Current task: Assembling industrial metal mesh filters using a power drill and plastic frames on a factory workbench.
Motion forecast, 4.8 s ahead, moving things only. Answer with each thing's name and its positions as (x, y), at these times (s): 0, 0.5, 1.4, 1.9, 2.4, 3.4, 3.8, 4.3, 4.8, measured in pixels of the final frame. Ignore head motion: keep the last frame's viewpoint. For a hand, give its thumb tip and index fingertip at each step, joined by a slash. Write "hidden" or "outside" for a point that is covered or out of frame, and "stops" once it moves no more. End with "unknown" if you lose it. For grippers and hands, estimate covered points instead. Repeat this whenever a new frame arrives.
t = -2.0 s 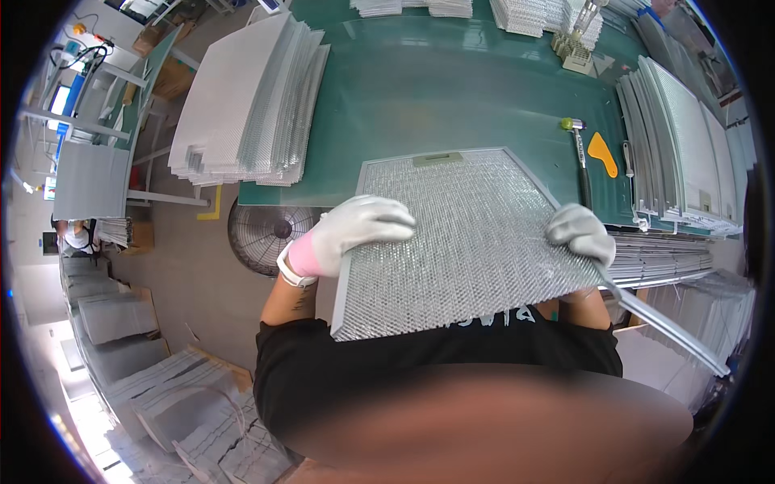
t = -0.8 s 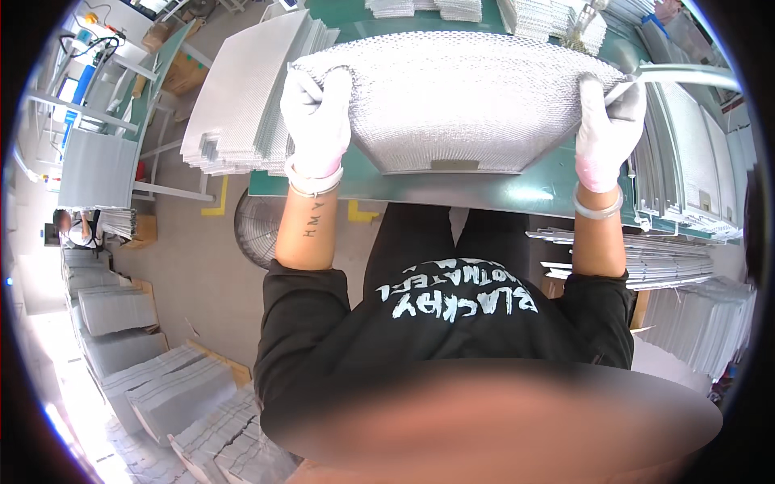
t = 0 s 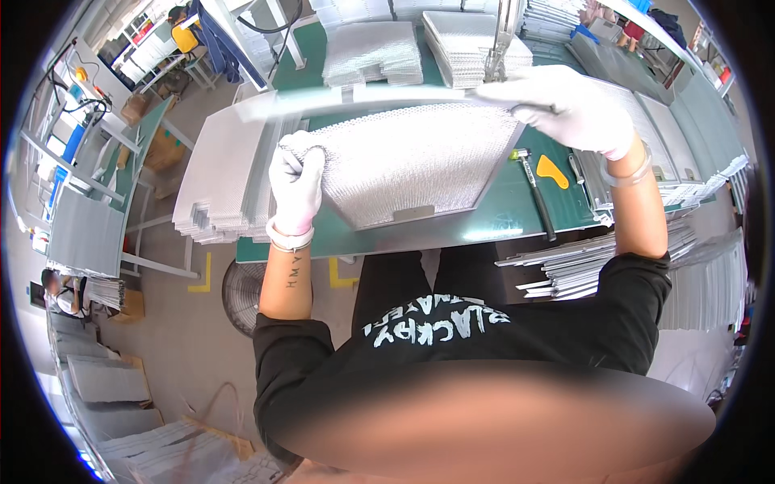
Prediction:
framed metal mesh filter: (409, 160) (395, 172) (383, 166) (393, 170) (405, 153) (397, 149) stops
mallet with yellow-green head: (534, 190) (534, 190) (534, 190) (534, 190) (534, 190) (669, 121) (566, 150) (535, 183) (538, 167)
left hand: (318, 151)/(312, 156) (328, 153)/(310, 137) (302, 133)/(275, 116) (295, 139)/(279, 123) (294, 134)/(277, 115) (506, 136)/(496, 88) (509, 135)/(502, 90) (516, 139)/(512, 100) (513, 140)/(505, 121)
right hand: (519, 109)/(481, 81) (464, 133)/(437, 120) (434, 119)/(387, 102) (353, 129)/(349, 106) (558, 126)/(554, 109) (657, 162)/(667, 113) (609, 185)/(606, 143) (556, 212)/(543, 184) outside

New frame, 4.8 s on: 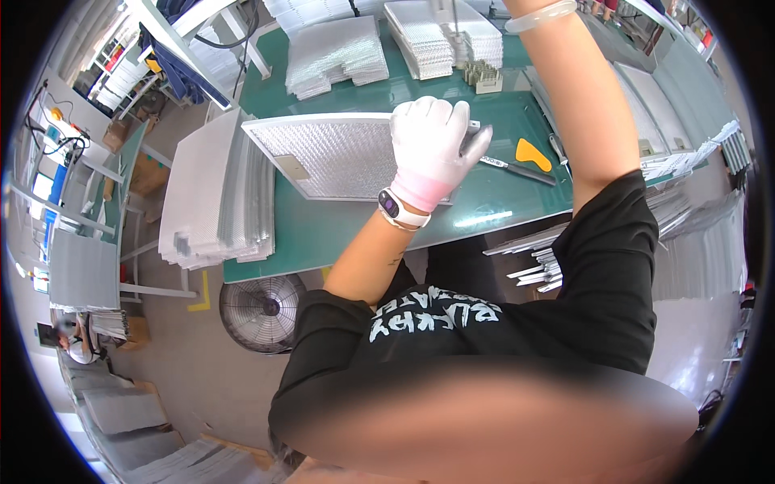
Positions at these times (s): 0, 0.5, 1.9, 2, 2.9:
framed metal mesh filter: (354, 156) (350, 155) (355, 179) (370, 205) (435, 255)
power drill with screw feeder: (453, 15) (480, 13) (489, 31) (479, 35) (460, 100)
left hand: (480, 133)/(468, 114) (474, 130)/(466, 120) (449, 230)/(435, 228) (405, 287)/(389, 286) (427, 233)/(412, 228)
right hand: outside outside outside outside (485, 23)/outside

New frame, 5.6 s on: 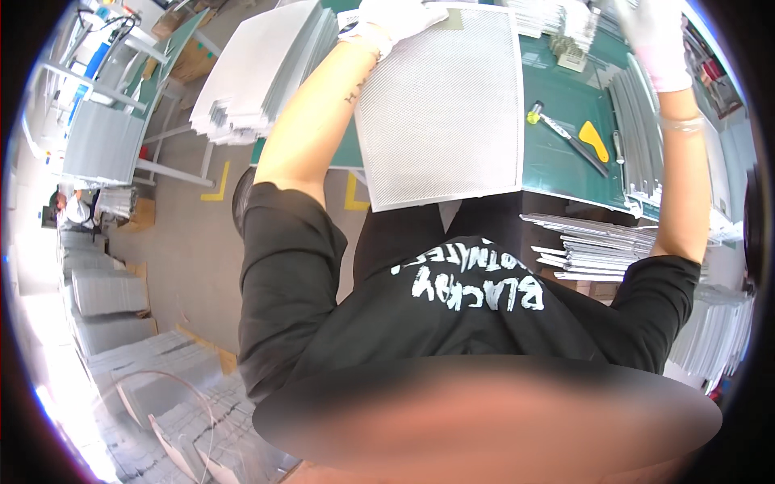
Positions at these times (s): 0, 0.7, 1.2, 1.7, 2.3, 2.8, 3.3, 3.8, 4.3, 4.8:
framed metal mesh filter: (442, 109) (638, 125) (668, 132) (672, 118) stops
fine notched mesh sheet: (248, 67) (248, 67) (248, 60) outside (433, 115) (431, 118) (431, 118) (431, 118) (432, 128) (432, 126)
coarse notched mesh sheet: hidden outside outside outside outside outside outside (437, 83) (432, 108) (430, 113)
left hand: (442, 15)/(421, 13) (262, 96)/(232, 79) (236, 105)/(215, 97) (260, 121)/(237, 80) (414, 23)/(395, 19) outside outside (361, 119)/(354, 100) (384, 151)/(362, 129) (383, 154)/(362, 132)

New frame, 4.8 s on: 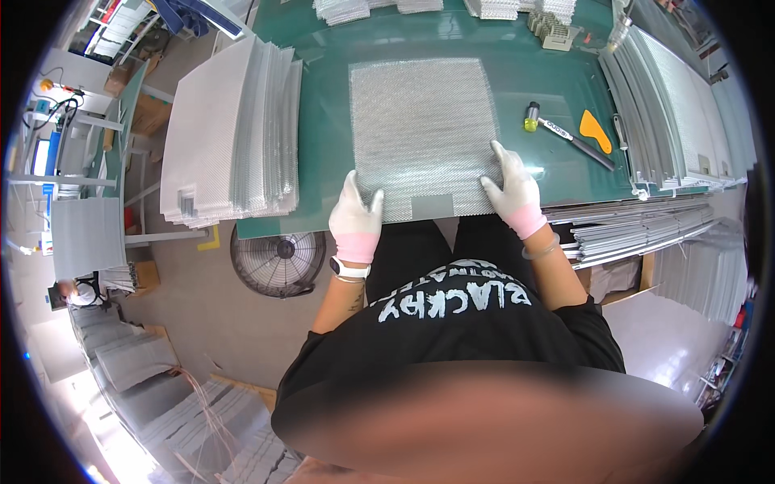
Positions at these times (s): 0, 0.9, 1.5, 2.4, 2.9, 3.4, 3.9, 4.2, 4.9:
coarse notched mesh sheet: (424, 136) (443, 112) (443, 112) (443, 112) (443, 112) hidden hidden hidden hidden
shiny notched mesh sheet: outside outside outside outside (427, 62) (460, 107) (456, 106) (468, 124) (468, 124)
left hand: (380, 192)/(351, 171) (407, 175)/(411, 160) (420, 159)/(422, 150) (415, 162)/(419, 150) (417, 141)/(402, 112) (417, 153)/(378, 115) (416, 157)/(382, 121) (413, 156)/(403, 115) (468, 239)/(476, 209)
right hand: (486, 180)/(496, 141) (493, 128)/(492, 100) outside outside (515, 162)/(554, 115) (510, 156)/(535, 108) (504, 157)/(515, 125) (539, 83)/(539, 65) (484, 247)/(491, 238)

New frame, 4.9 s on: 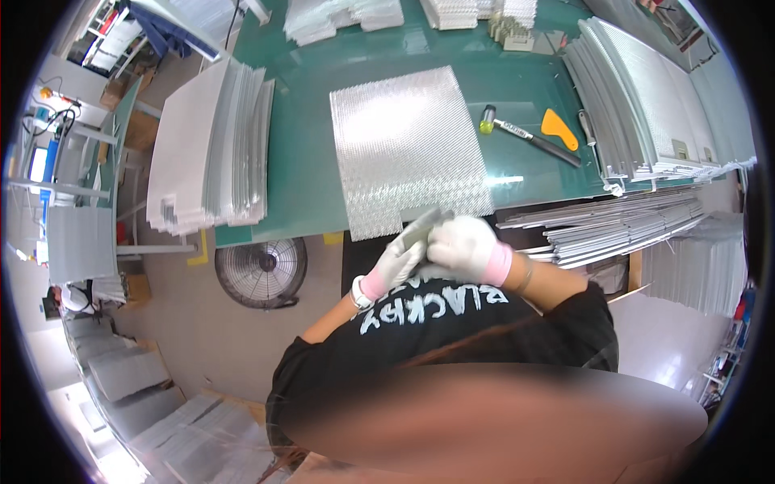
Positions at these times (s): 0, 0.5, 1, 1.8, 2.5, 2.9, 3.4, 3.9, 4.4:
shiny notched mesh sheet: (408, 148) (407, 153) (405, 163) (404, 163) (414, 179) (415, 183) (405, 137) stops
gray-green plastic latch: (424, 225) (429, 240) (426, 240) (421, 237) (459, 245) (459, 251) (410, 190) stops
long bendable metal frame strip: hidden hidden hidden hidden hidden hidden (569, 222) (442, 257) (498, 309)
left hand: (422, 241)/(433, 213) (392, 224)/(406, 227) (398, 237)/(411, 236) (411, 243)/(425, 236) (456, 225)/(462, 190) (455, 229)/(463, 196) (442, 239)/(456, 227) (319, 245)/(363, 239) (353, 254)/(371, 247)
right hand: (441, 250)/(447, 241) (436, 234)/(429, 235) (437, 230)/(434, 230) (450, 222)/(444, 228) (468, 230)/(458, 229) (467, 224)/(458, 225) (513, 226)/(509, 219) (533, 241)/(509, 235) (588, 130)/(567, 129)

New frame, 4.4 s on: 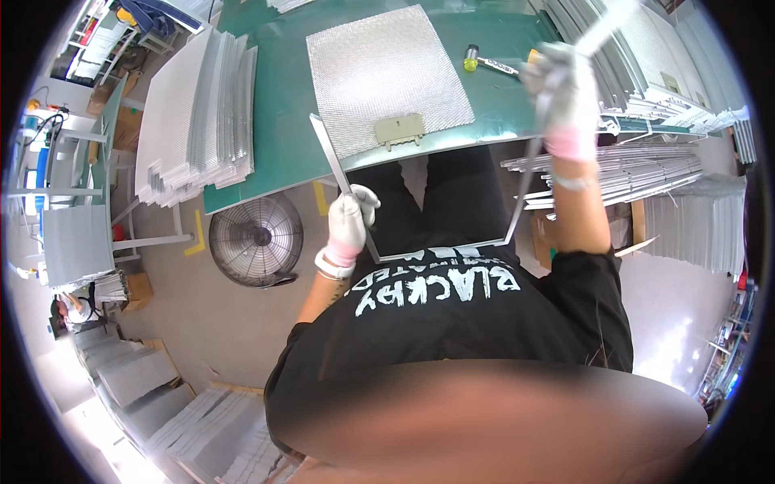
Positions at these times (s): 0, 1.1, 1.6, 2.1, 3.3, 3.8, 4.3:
shiny notched mesh sheet: (385, 77) (390, 90) (366, 38) (371, 45) (361, 66) (362, 52) (321, 47)
gray-green plastic latch: (398, 129) (375, 146) (363, 84) (370, 91) (383, 104) (385, 99) (375, 131)
long bendable metal frame strip: (504, 242) (483, 214) (466, 204) (470, 204) (492, 184) stops
left hand: (345, 195)/(365, 191) (425, 163)/(440, 168) (440, 86)/(440, 78) (435, 75)/(441, 73) (378, 128)/(372, 110) (313, 136)/(308, 116) (274, 193)/(260, 156)
right hand: (575, 51)/(555, 54) (455, 123)/(456, 99) (453, 117)/(451, 92) (457, 127)/(456, 97) (434, 77)/(444, 79) (458, 74)/(459, 74) (471, 81)/(460, 67)

